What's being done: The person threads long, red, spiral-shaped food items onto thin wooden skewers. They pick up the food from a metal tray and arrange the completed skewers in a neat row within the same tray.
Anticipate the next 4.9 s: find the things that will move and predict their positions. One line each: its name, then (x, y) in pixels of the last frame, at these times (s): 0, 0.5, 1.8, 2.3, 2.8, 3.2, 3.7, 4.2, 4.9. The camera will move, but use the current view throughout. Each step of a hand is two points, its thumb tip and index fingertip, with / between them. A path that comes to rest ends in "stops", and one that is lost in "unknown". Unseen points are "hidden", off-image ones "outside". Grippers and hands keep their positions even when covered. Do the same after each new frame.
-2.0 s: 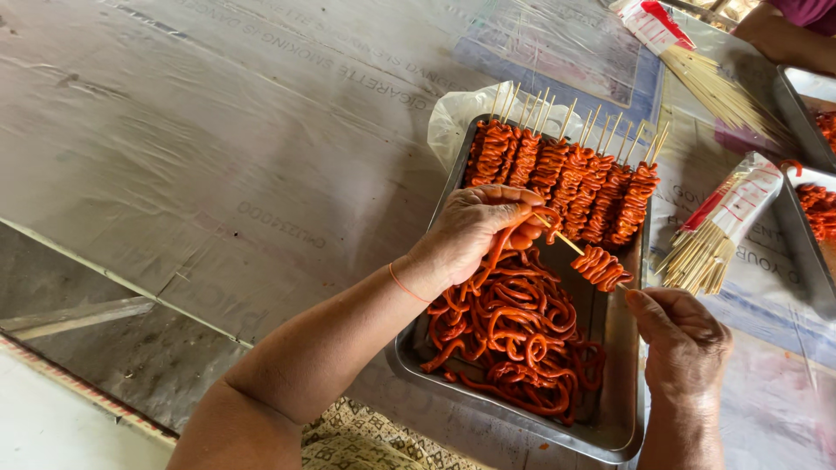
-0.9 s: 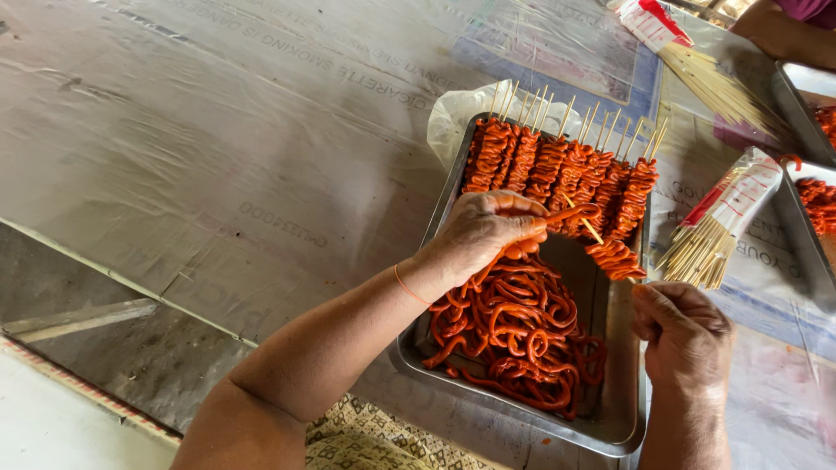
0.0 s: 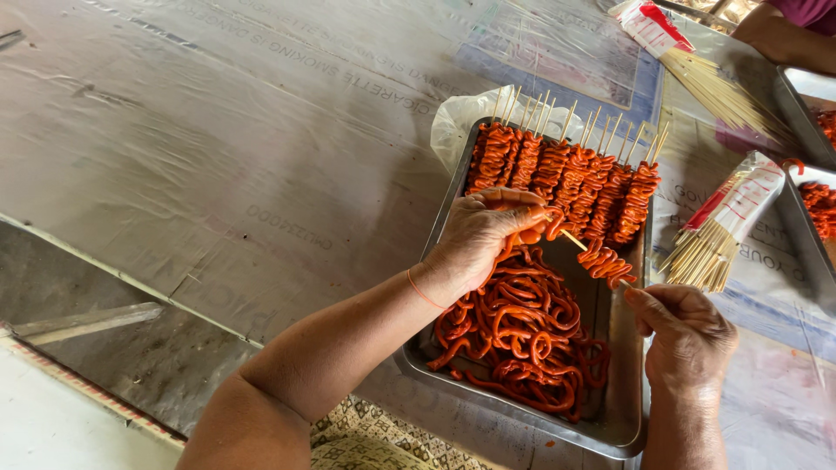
left hand: (535, 209)/(540, 203) (550, 227)/(558, 224) (548, 215)/(554, 208) (545, 220)/(552, 219) (533, 208)/(540, 203) (537, 205)/(543, 203) (550, 214)/(560, 209) (550, 229)/(558, 227) (536, 207)/(542, 204)
right hand: (636, 296)/(644, 295) (645, 294)/(637, 292) (631, 295)/(632, 291) (653, 291)/(653, 289) (643, 293)/(648, 294) (637, 293)/(645, 289) (631, 292)/(630, 286) (646, 290)/(639, 286) (654, 292)/(659, 289)

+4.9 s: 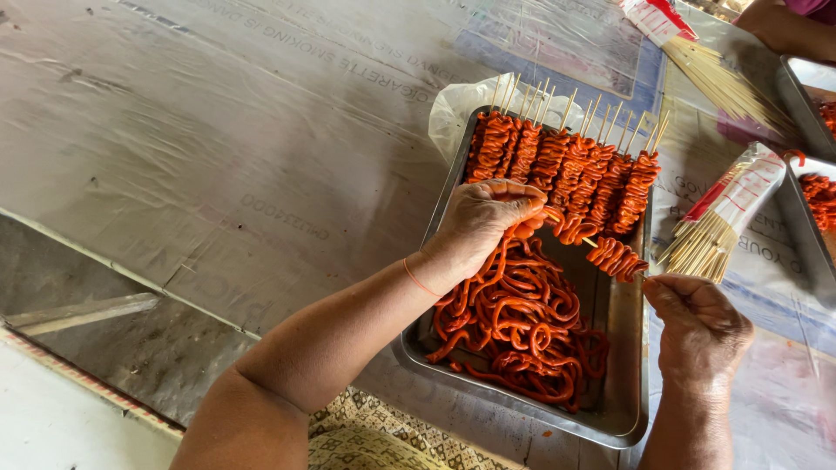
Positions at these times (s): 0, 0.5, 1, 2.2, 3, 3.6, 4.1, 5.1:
wooden skewer with coiled red food: (605, 252) (595, 248) (608, 244) (589, 245) (584, 242) (579, 248) (584, 244) (575, 252)
left hand: (536, 198)/(542, 196) (549, 208)/(555, 204) (546, 217)/(549, 218) (526, 185)/(532, 185) (537, 193)/(547, 190) (564, 225)/(568, 220) (549, 201)/(558, 197) (572, 247)/(570, 236)
right hand: (654, 285)/(658, 282) (637, 282)/(643, 276) (648, 283)/(648, 281) (633, 286)/(641, 280) (614, 286)/(615, 280) (611, 291)/(607, 283) (613, 291)/(608, 284) (606, 294)/(602, 287)

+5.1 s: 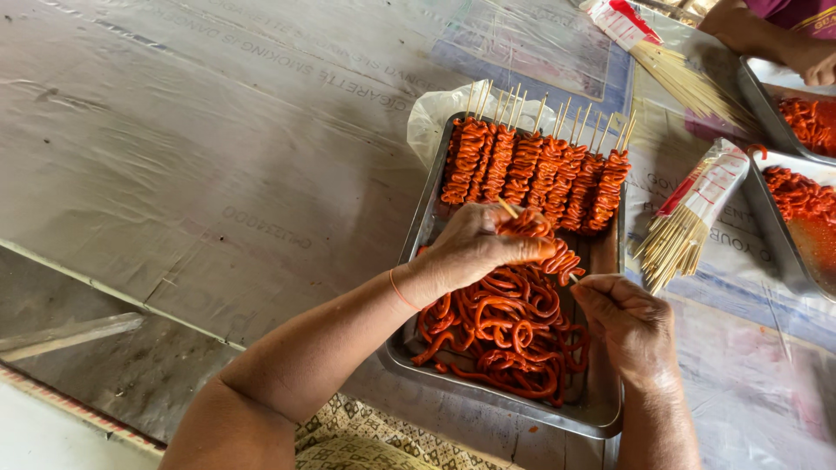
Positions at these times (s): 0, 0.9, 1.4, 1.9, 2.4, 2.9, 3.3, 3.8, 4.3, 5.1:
wooden skewer with coiled red food: (551, 251) (550, 252) (573, 239) (572, 249) (564, 241) (555, 238) (557, 241) (566, 235) (563, 240) (559, 234)
left hand: (546, 245)/(545, 235) (546, 237)/(545, 235) (521, 217)/(525, 221) (509, 202)/(518, 202) (511, 199)/(515, 194) (523, 212)/(525, 211) (528, 217)/(527, 220) (507, 197)/(513, 199) (504, 195)/(510, 193) (524, 211)/(530, 210)
right hand: (583, 291)/(580, 284) (581, 291)/(580, 282) (612, 282)/(606, 277) (620, 282)/(627, 277) (610, 281)/(613, 277) (592, 278)/(593, 275) (599, 279)/(597, 276) (621, 278)/(624, 271) (619, 278)/(624, 272) (604, 277)/(603, 274)

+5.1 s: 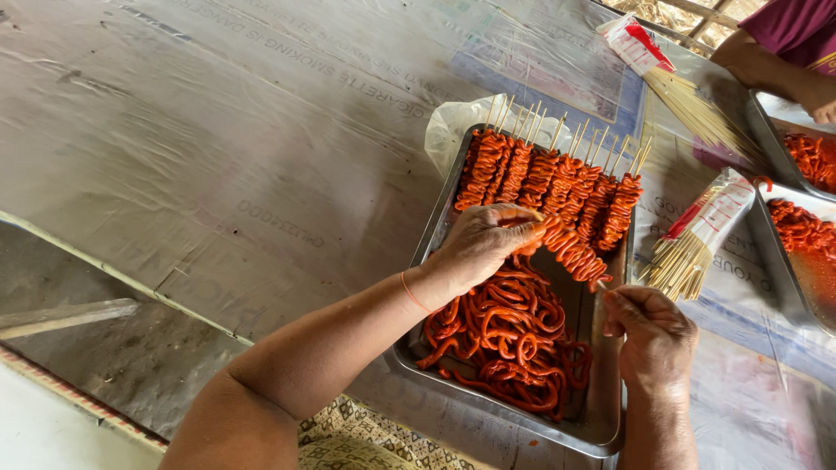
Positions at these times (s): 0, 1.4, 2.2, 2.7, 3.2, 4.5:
left hand: (539, 227)/(544, 226) (536, 223)/(536, 218) (516, 207)/(523, 209) (516, 207)/(520, 204) (523, 217)/(523, 211) (555, 245)/(558, 229)
right hand: (613, 296)/(611, 293) (611, 298)/(612, 292) (628, 297)/(635, 291) (625, 297)/(634, 290) (619, 300)/(629, 294) (600, 301)/(596, 298)

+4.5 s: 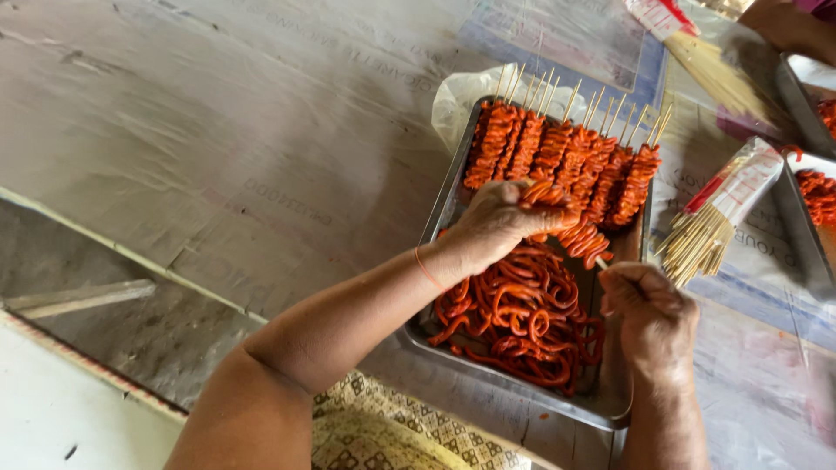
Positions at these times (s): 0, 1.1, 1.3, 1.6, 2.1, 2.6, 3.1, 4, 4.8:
wooden skewer with coiled red food: (572, 228) (709, 202) (710, 197) (665, 206) (605, 219) (577, 225) stops
long red food strand: hidden (537, 204) (563, 195) (564, 172) (520, 200) (518, 201) (519, 199) (518, 211) (513, 210)
left hand: (567, 222)/(570, 206) (544, 191)/(561, 173) (601, 161)/(615, 144) (605, 127)/(607, 141) (533, 170)/(537, 165) (534, 174)/(540, 173) (530, 170)/(534, 167) (534, 184)/(540, 181) (531, 181)/(537, 177)
right hand: (613, 279)/(610, 276) (702, 269)/(705, 276) (702, 271)/(702, 278) (676, 279)/(670, 283) (640, 278)/(632, 280) (621, 277)/(613, 277) (619, 275)/(611, 277) (634, 279)/(632, 278) (626, 278)/(629, 274)

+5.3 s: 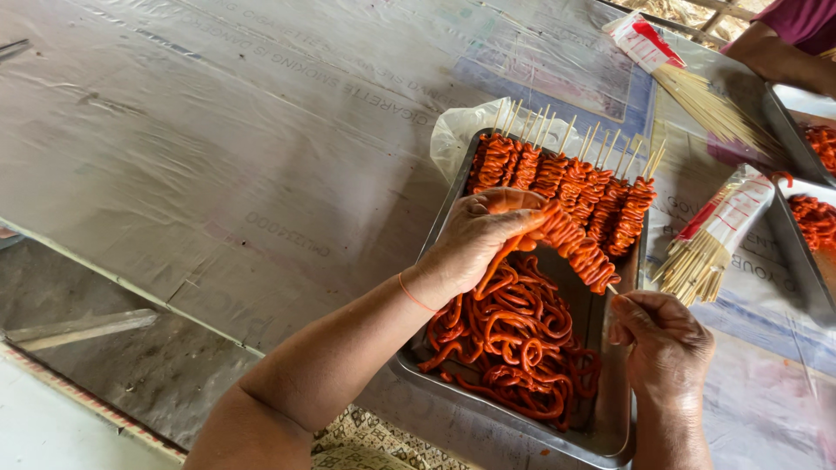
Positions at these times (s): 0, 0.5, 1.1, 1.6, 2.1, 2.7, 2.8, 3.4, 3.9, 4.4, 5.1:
wooden skewer with coiled red food: (579, 251) (560, 251) (562, 259) (564, 262) (570, 266) (571, 271) (570, 272) (596, 264) (583, 261) stops
long red food strand: (515, 243) (531, 233) (517, 225) (514, 216) (519, 216) (539, 234) (540, 238) (520, 238) (513, 234) (518, 242) (513, 236)
left hand: (535, 220)/(538, 214) (579, 273)/(585, 265) (574, 275)/(578, 266) (563, 253)/(562, 253) (554, 249)/(544, 236) (537, 213)/(551, 209) (542, 217)/(556, 214) (532, 214)/(539, 215) (520, 205)/(527, 200) (531, 216)/(536, 211) (521, 206)/(530, 204)
right hand: (623, 304)/(625, 300) (603, 320)/(595, 311) (599, 322)/(590, 315) (601, 321)/(593, 314) (605, 322)/(597, 315) (607, 322)/(598, 317) (608, 322)/(600, 317) (642, 312)/(639, 308) (632, 311)/(632, 303) (627, 308)/(625, 305) (636, 309)/(641, 306)

